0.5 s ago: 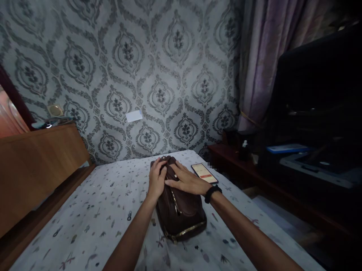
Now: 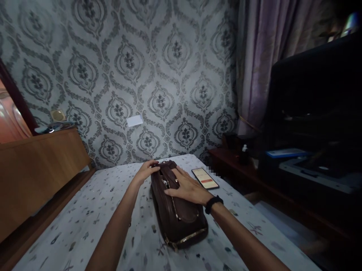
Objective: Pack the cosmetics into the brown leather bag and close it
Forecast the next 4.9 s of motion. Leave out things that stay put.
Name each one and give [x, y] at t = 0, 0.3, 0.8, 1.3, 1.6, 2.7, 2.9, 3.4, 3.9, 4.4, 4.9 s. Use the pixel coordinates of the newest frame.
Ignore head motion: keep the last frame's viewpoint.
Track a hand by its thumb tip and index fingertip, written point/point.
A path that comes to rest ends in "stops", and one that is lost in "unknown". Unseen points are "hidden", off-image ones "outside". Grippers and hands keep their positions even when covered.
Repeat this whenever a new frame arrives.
left hand: [159, 167]/[159, 162] [157, 167]/[160, 164] [157, 163]/[157, 166] [157, 161]/[158, 165] [160, 162]/[158, 166] [171, 161]/[168, 161] [170, 160]/[167, 161] [170, 161]/[168, 162] [173, 164]/[170, 166] [157, 165]/[157, 166] [157, 162]/[158, 164]

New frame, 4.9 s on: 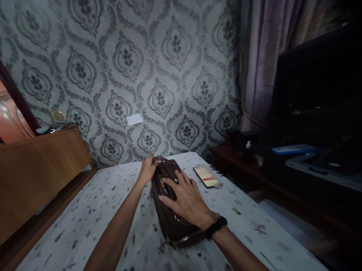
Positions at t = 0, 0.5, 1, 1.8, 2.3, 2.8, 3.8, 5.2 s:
left hand: [157, 161]/[158, 163] [159, 163]/[160, 165] [157, 173]/[156, 165] [165, 184]/[170, 178] [171, 192]/[176, 187] [171, 192]/[176, 183] [176, 198]/[177, 186] [177, 208]/[185, 205]
right hand: [161, 196]/[164, 180] [162, 196]/[163, 179] [167, 192]/[170, 173] [171, 207]/[169, 176] [179, 195]/[173, 167] [179, 190]/[175, 162] [179, 191]/[176, 164] [180, 195]/[175, 167]

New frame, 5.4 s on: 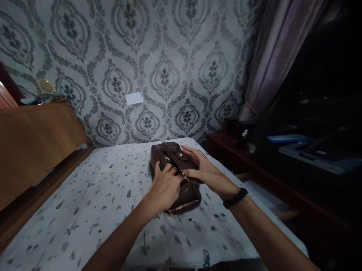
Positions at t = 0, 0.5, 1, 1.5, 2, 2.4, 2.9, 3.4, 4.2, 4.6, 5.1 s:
left hand: [178, 181]/[184, 182] [161, 163]/[161, 153] [169, 164]/[172, 154] [169, 170]/[174, 166] [169, 165]/[174, 165] [164, 155]/[167, 147] [164, 155]/[166, 146] [160, 155]/[162, 154] [160, 152]/[162, 148] [159, 147]/[161, 149] [160, 146]/[161, 149]
right hand: [183, 171]/[179, 148] [183, 162]/[179, 153] [181, 161]/[178, 155] [179, 160]/[179, 165] [178, 161]/[180, 160] [180, 152]/[178, 146] [173, 158]/[173, 147] unknown

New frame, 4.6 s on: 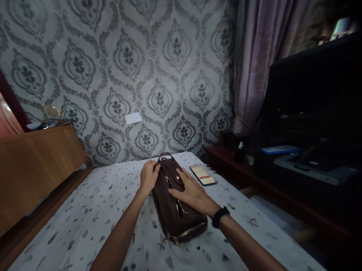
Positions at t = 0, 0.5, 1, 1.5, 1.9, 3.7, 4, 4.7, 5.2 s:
left hand: [159, 165]/[161, 166] [159, 164]/[160, 167] [164, 171]/[165, 175] [172, 162]/[171, 161] [173, 163]/[172, 161] [180, 162]/[175, 166] [182, 165]/[177, 170] [164, 171]/[163, 175] [165, 172]/[162, 178]
right hand: [169, 190]/[177, 169] [169, 190]/[176, 169] [169, 190]/[173, 169] [178, 188]/[180, 173] [178, 192]/[178, 177] [183, 189]/[181, 177] [183, 189]/[181, 176] [178, 199]/[177, 177] [180, 200]/[177, 179]

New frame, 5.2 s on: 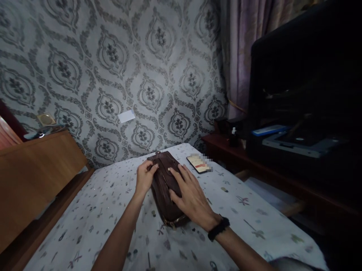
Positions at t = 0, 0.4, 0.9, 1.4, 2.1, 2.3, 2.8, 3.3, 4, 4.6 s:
left hand: [158, 165]/[156, 171] [158, 165]/[157, 170] [161, 170]/[157, 178] [171, 163]/[169, 162] [171, 159]/[170, 160] [171, 160]/[172, 159] [172, 160]/[172, 159] [173, 159]/[170, 162] [176, 163]/[173, 164] [175, 163]/[173, 164]
right hand: [173, 189]/[170, 170] [174, 190]/[170, 170] [172, 191]/[170, 169] [172, 194]/[173, 174] [189, 184]/[185, 168] [188, 183]/[184, 164] [190, 178]/[183, 168] [178, 187]/[177, 173] [172, 182]/[178, 179] [189, 182]/[183, 175]

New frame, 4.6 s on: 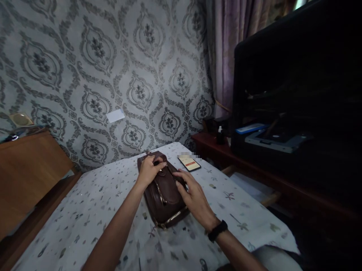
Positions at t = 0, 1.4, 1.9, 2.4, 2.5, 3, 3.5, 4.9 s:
brown leather bag: [163, 190] [158, 191] stops
left hand: [165, 162]/[163, 164] [148, 173]/[148, 175] [151, 179]/[149, 177] [150, 179]/[151, 174] [150, 176]/[151, 174] [150, 178]/[150, 175] [150, 172]/[150, 174] [154, 176]/[155, 178]
right hand: [179, 181]/[173, 174] [163, 187]/[165, 171] [163, 187]/[165, 171] [160, 187]/[165, 173] [159, 185]/[165, 173] [160, 179]/[161, 171] [159, 180]/[161, 170] [163, 185]/[164, 171]

